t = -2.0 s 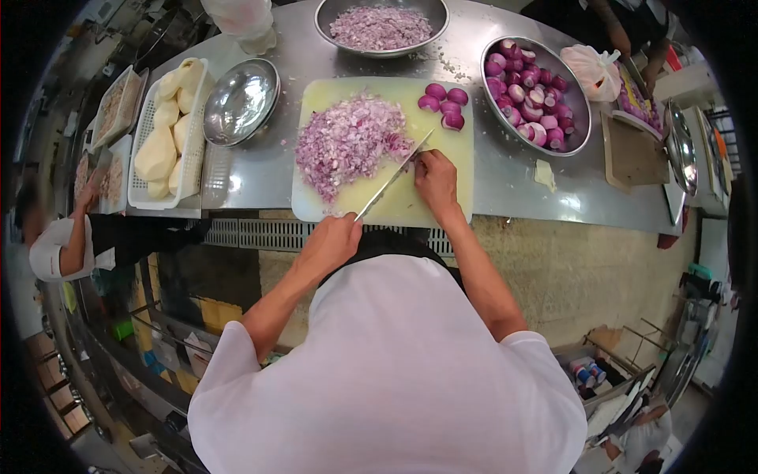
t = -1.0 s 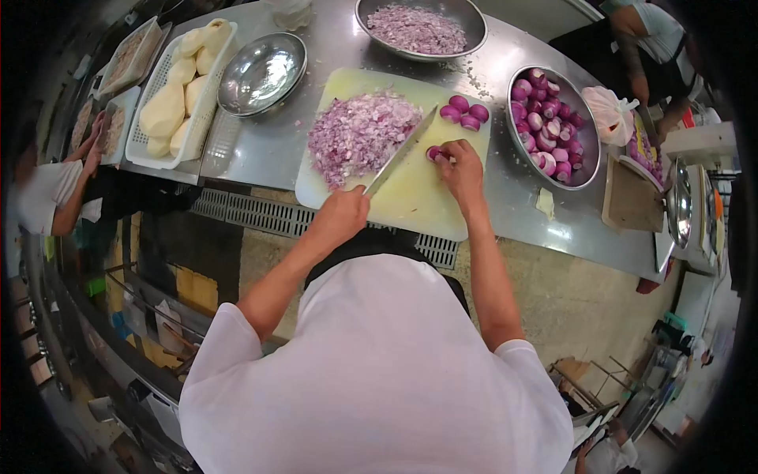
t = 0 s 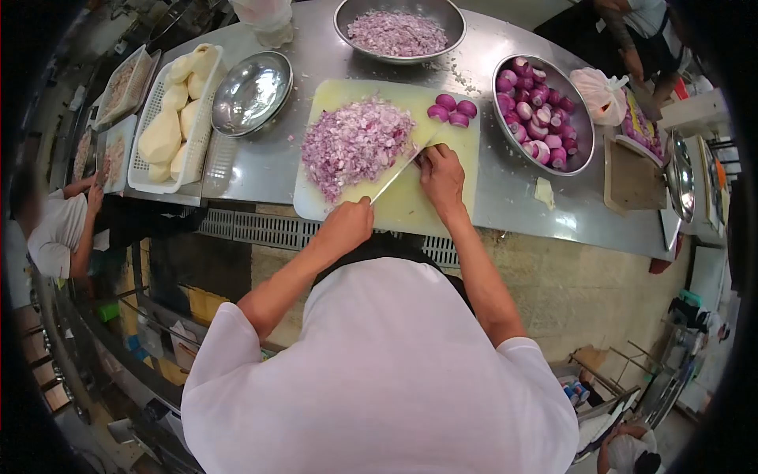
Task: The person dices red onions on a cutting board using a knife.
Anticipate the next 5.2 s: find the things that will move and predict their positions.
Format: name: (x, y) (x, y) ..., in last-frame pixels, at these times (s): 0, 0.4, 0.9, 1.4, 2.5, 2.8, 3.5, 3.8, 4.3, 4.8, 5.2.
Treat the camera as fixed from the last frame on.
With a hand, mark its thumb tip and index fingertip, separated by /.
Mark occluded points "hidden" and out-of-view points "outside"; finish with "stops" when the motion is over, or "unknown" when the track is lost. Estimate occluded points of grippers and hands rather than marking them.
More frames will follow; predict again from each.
steel cleaver knife: (402, 169) (405, 176) (410, 178) (413, 180) (398, 159) (377, 153) (383, 171) (382, 169) (400, 167) (416, 164) (422, 181)
peeled red onion half: (422, 155) (421, 156) (421, 157) (422, 158) (423, 158) (422, 158) (422, 161) (420, 164) (432, 165) (441, 174) (440, 171)
left hand: (372, 204)/(365, 207) (375, 211)/(367, 213) (376, 214)/(367, 218) (379, 215)/(369, 219) (362, 199)/(353, 208) (347, 198)/(338, 210) (358, 213)/(346, 226) (356, 211)/(347, 227) (369, 208)/(360, 215) (380, 205)/(368, 215) (385, 216)/(377, 220)
right hand: (425, 158)/(425, 152) (428, 158)/(428, 152) (432, 162)/(431, 159) (435, 165)/(434, 161) (438, 171)/(436, 163) (439, 162)/(427, 143) (430, 157)/(434, 144) (419, 178)/(420, 170) (450, 176)/(449, 168) stops

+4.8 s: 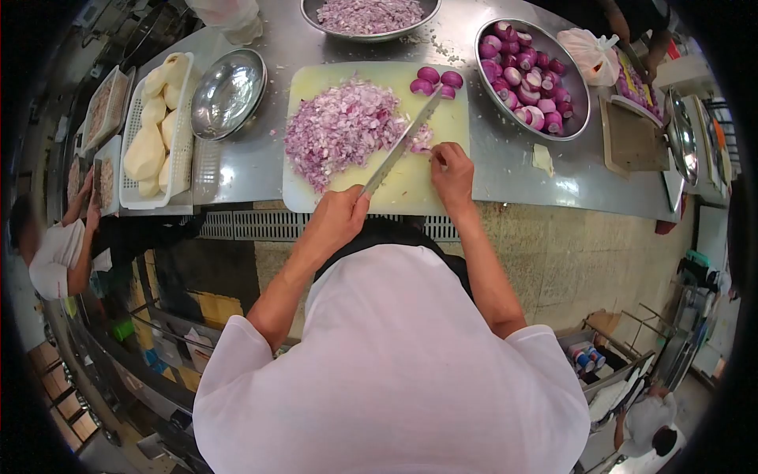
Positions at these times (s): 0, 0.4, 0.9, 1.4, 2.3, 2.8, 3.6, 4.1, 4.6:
steel cleaver knife: (402, 143) (410, 160) (415, 162) (418, 163) (401, 156) (362, 142) (382, 135) (387, 129) (394, 120)
peeled red onion half: (431, 150) (429, 147) (435, 151) (455, 155) hidden hidden hidden hidden hidden
peeled red onion half: (422, 87) (422, 87) (422, 87) (422, 87) (422, 87) (418, 89) (395, 137) stops
left hand: (368, 190)/(357, 203) (376, 200)/(368, 206) (379, 201)/(370, 207) (381, 202)/(373, 207) (368, 198)/(360, 204) (341, 188)/(337, 195) (363, 183)/(357, 184) (368, 173)/(362, 179) (379, 161)/(374, 172)
right hand: (437, 152)/(436, 147) (436, 148)/(433, 144) (439, 151)/(436, 148) (450, 152)/(448, 149) (472, 115)/(470, 109) (422, 89)/(417, 82) (402, 135)/(396, 128) (403, 136)/(399, 133) (404, 139)/(401, 133)

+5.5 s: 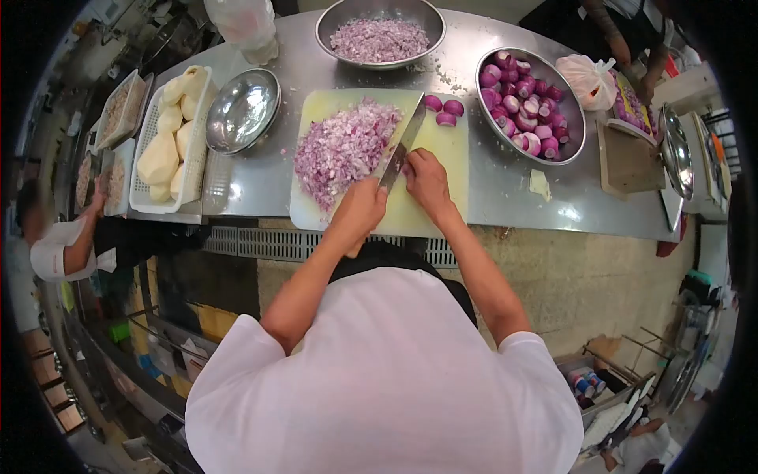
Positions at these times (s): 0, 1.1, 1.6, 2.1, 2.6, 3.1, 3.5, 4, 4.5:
steel cleaver knife: (402, 145) (405, 141) (410, 141) (410, 139) (404, 136) (412, 142) (415, 144) (421, 164) (389, 175)
left hand: (383, 184)/(378, 194) (383, 182)/(379, 183) (389, 179)/(383, 184) (389, 176)/(383, 182) (385, 178)/(379, 185) (392, 182)/(387, 187) (392, 180)/(385, 186) (393, 204)/(386, 209) (358, 210)/(351, 211)
right hand: (410, 164)/(409, 159) (411, 165)/(409, 162) (412, 167)/(409, 161) (411, 166)/(408, 162) (409, 170)/(406, 166) (415, 173)/(410, 169) (429, 171)/(426, 170) (472, 134)/(471, 127) (445, 120)/(443, 114)

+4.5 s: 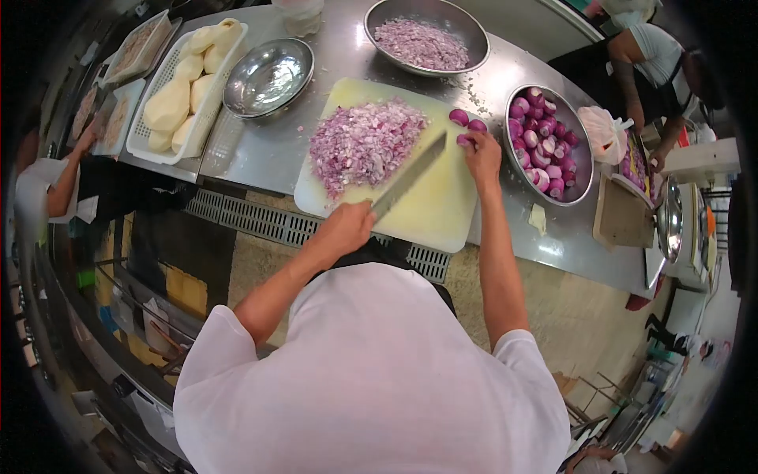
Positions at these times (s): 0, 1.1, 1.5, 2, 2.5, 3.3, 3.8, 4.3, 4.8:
peeled red onion half: (464, 140) (424, 173) (421, 171) (424, 170) (425, 173) (427, 174) (420, 174) (437, 184) hidden
left hand: (371, 206)/(362, 205) (369, 208)/(366, 206) (367, 206)/(363, 201) (364, 210)/(363, 208) (362, 205)/(359, 204) (361, 208)/(358, 208) (357, 213)/(351, 212) stops
right hand: (468, 139)/(468, 133) (430, 173)/(430, 167) (430, 176)/(431, 171) (431, 180)/(432, 177) (431, 179)/(432, 175) (431, 176)/(430, 171) (426, 174)/(426, 171) (438, 180)/(437, 179) (485, 172)/(486, 170)

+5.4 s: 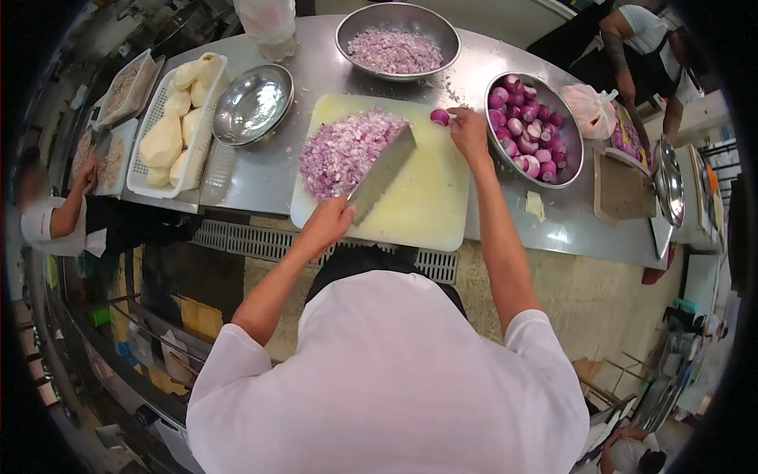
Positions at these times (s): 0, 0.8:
peeled red onion half: (458, 118) (405, 176)
right hand: (452, 117)/(448, 109) (411, 175)/(411, 170)

